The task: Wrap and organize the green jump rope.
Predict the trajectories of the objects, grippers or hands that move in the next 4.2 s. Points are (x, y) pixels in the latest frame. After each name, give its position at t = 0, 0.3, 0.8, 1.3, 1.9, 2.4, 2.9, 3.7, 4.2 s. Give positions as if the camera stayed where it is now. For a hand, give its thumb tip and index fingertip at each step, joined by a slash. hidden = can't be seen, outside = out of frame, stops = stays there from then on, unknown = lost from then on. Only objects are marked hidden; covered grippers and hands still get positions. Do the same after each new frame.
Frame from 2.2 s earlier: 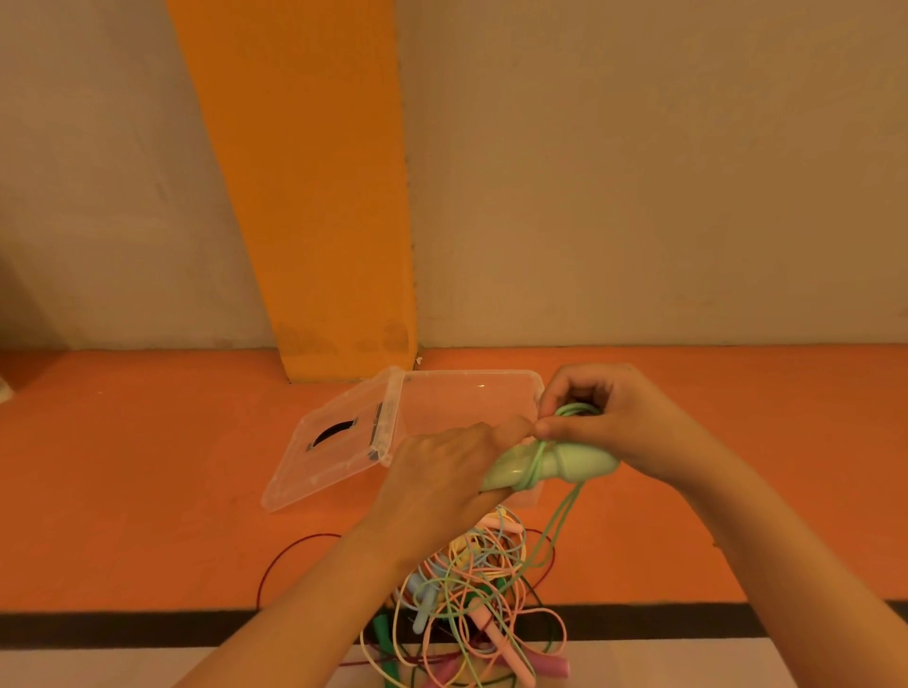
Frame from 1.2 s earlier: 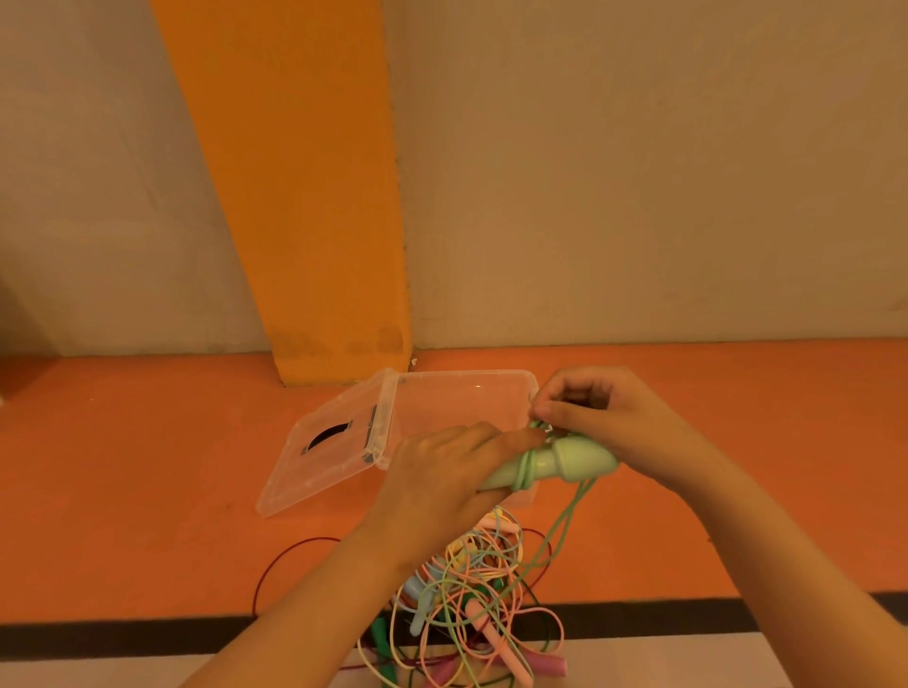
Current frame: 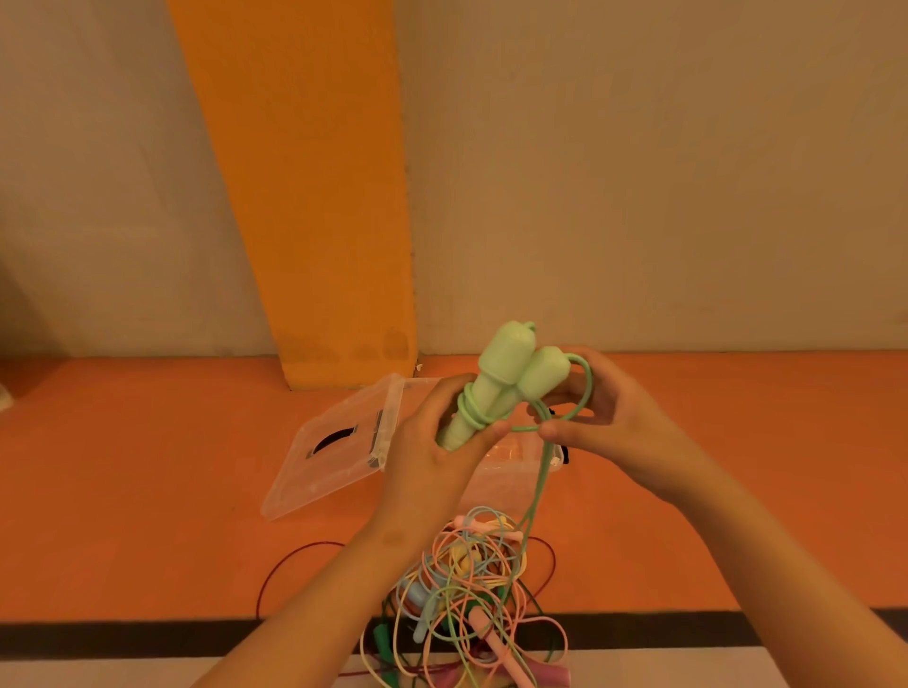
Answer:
light green jump rope: (499, 394) (485, 384) (474, 383) (461, 379) (493, 422) (484, 466) (482, 472) (497, 476) (517, 487)
left hand: (508, 424)/(495, 388) (501, 410)/(487, 372) (493, 403)/(480, 382) (481, 396)/(470, 372) (504, 448)/(482, 427) (519, 500)/(495, 475) (523, 495)/(495, 483) (499, 498)/(478, 478) (533, 509)/(509, 488)
right hand: (540, 434)/(535, 364) (529, 434)/(527, 348) (514, 422)/(515, 398) (508, 425)/(510, 441) (507, 443)/(507, 443) (494, 476)/(496, 467) (488, 478)/(491, 470) (518, 462)/(527, 450) (508, 461)/(520, 452)

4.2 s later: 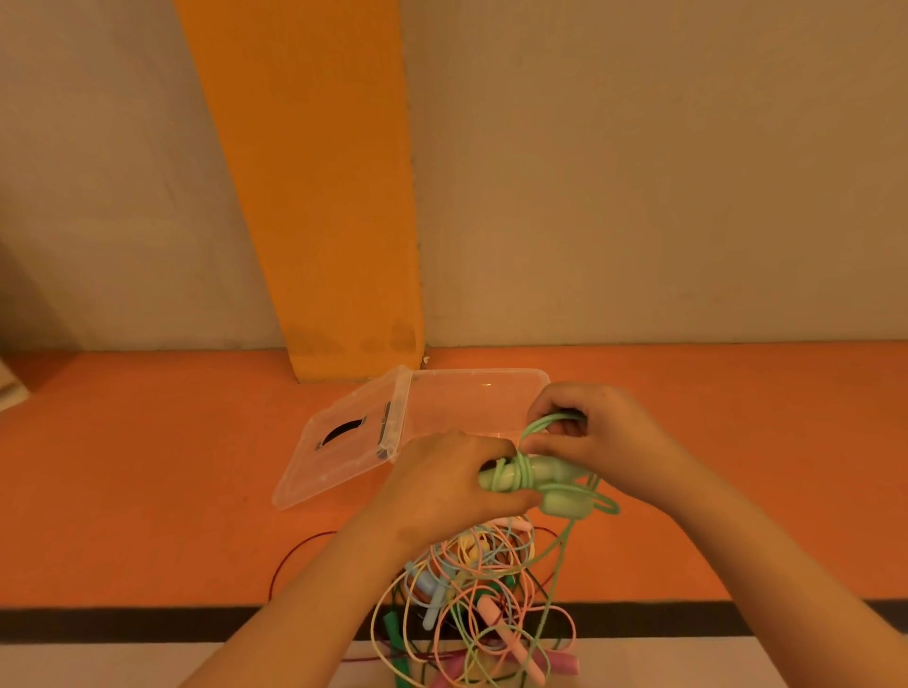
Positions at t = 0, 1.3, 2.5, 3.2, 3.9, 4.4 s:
light green jump rope: (528, 475) (506, 389) (451, 365) (487, 455) (507, 479) (490, 475)
left hand: (544, 497)/(519, 476) (511, 403)/(511, 404) (457, 371)/(433, 384) (501, 469)/(493, 459) (521, 517)/(527, 484) (479, 504)/(486, 453)
right hand: (518, 449)/(530, 440) (535, 376)/(531, 344) (514, 420)/(524, 433) (496, 446)/(496, 445) (480, 490)/(487, 454) (525, 467)/(540, 448)

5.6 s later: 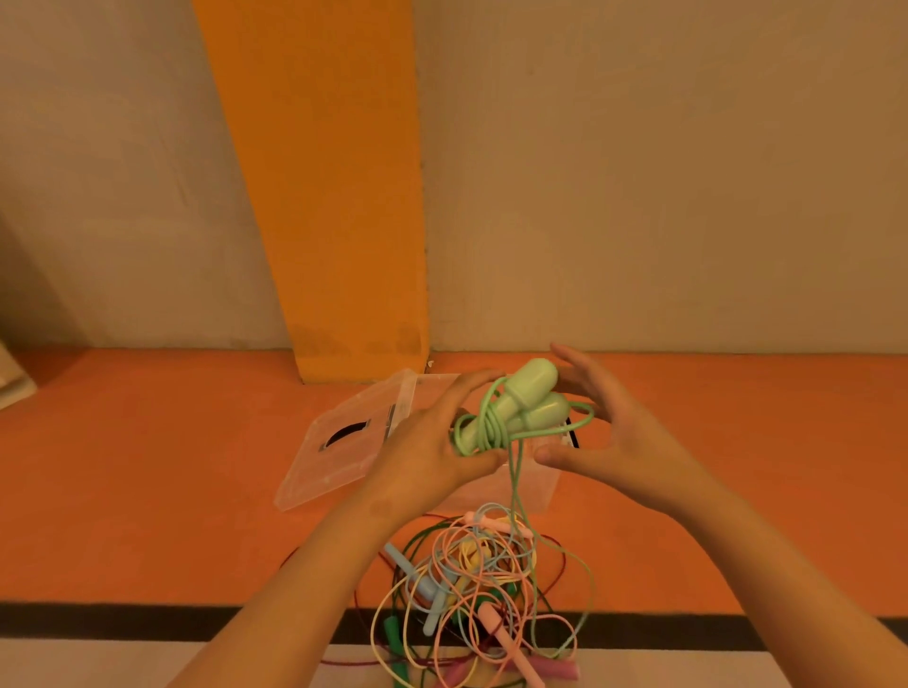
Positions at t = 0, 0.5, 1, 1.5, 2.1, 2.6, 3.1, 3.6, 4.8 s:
light green jump rope: (508, 417) (509, 409) (502, 384) (503, 384) (511, 391) (498, 388) (475, 361) (485, 372) (521, 405)
left hand: (512, 453)/(510, 369) (517, 446)/(503, 387) (515, 407)/(504, 367) (517, 399)/(505, 386) (520, 408)/(517, 400) (505, 405)/(502, 390) (462, 357)/(493, 390) (488, 378)/(483, 379) (554, 433)/(515, 384)
right hand: (533, 462)/(543, 351) (529, 432)/(561, 341) (517, 408)/(524, 379) (504, 428)/(485, 391) (490, 437)/(483, 398) (506, 433)/(506, 407) (506, 420)/(497, 441) (514, 416)/(498, 417) (510, 379)/(524, 423)

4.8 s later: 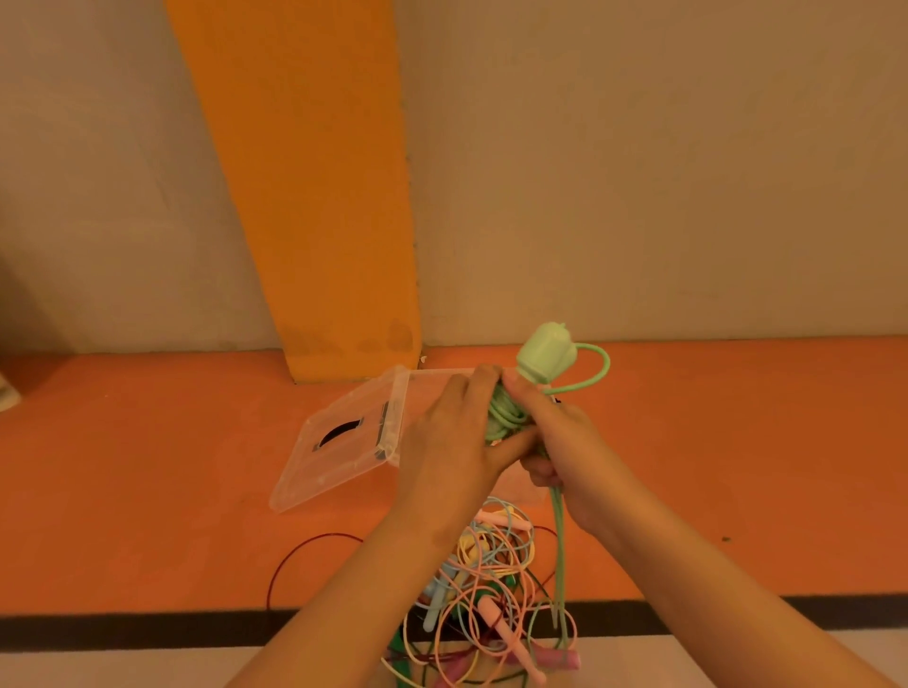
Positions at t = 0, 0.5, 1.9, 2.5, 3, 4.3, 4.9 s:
light green jump rope: (514, 400) (518, 376) (524, 365) (526, 371) (539, 367) (522, 367) (535, 363)
left hand: (547, 428)/(506, 379) (460, 373)/(500, 395) (477, 383)/(514, 407) (488, 397)/(471, 385) (516, 412)/(506, 374) (512, 414)/(489, 426) (505, 415)/(506, 394)
right hand: (501, 373)/(517, 418) (531, 360)/(519, 402) (506, 392)/(506, 413) (497, 393)/(495, 429) (504, 394)/(503, 401) (493, 397)/(497, 392) (513, 390)/(514, 402)

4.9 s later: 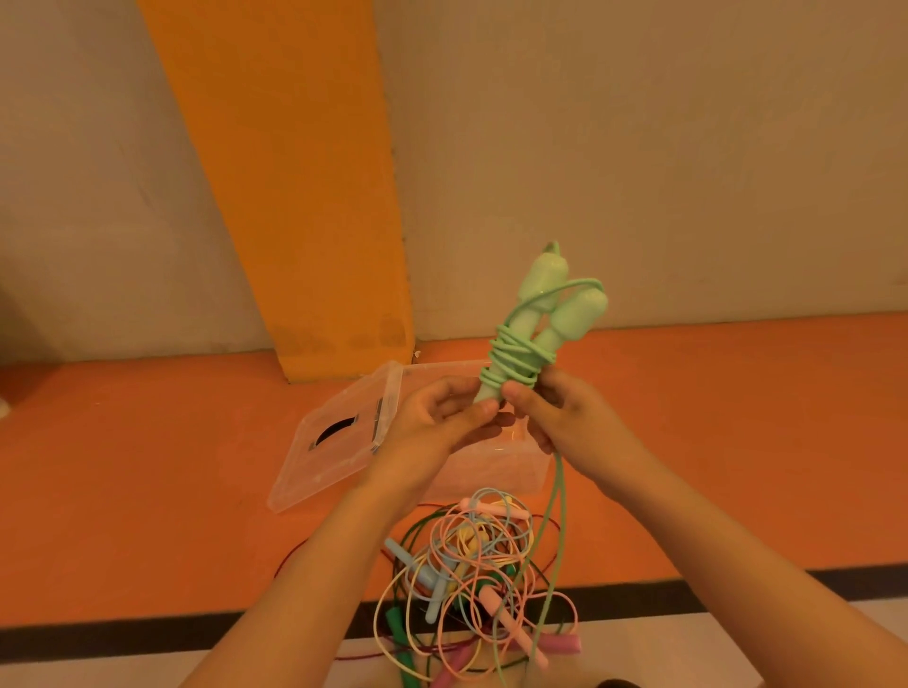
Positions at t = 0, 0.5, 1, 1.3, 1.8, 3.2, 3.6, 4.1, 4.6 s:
light green jump rope: (522, 352) (525, 363) (528, 358) (519, 362) (518, 354) (496, 360) (507, 353) (492, 354) (501, 358)
left hand: (494, 405)/(495, 384) (510, 415)/(479, 386) (489, 392)/(488, 400) (498, 406)/(489, 407) (492, 389)/(477, 388) (463, 389)/(448, 385) (479, 390)/(461, 389) (468, 388)/(452, 364) (481, 387)/(456, 353)
right hand: (501, 380)/(502, 392) (506, 373)/(498, 388) (512, 382)/(505, 384) (511, 374)/(514, 402) (508, 363)/(515, 392) (483, 378)/(483, 410) (498, 363)/(506, 404) (498, 360)/(493, 405) (502, 352)/(501, 392)

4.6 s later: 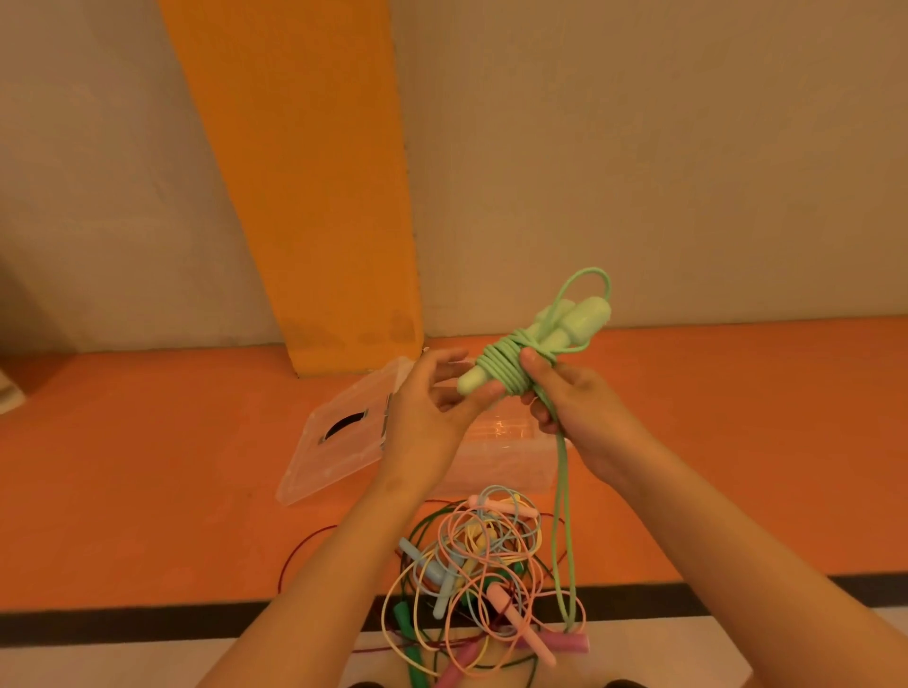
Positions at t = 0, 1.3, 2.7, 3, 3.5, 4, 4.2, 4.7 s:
light green jump rope: (519, 355) (501, 383) (485, 392) (480, 384) (477, 388) (479, 395) (484, 388) (470, 377)
left hand: (498, 383)/(473, 349) (495, 382)/(501, 375) (509, 408)/(478, 383) (497, 399)/(468, 372) (516, 413)/(468, 368) (481, 386)/(479, 351) (500, 398)/(478, 352) (488, 395)/(473, 344)
right hand: (519, 348)/(518, 388) (523, 368)/(523, 386) (508, 380)/(492, 374) (504, 376)/(499, 374) (491, 371)/(506, 370) (494, 377)/(514, 371) (501, 370)/(521, 368) (492, 383)/(504, 405)

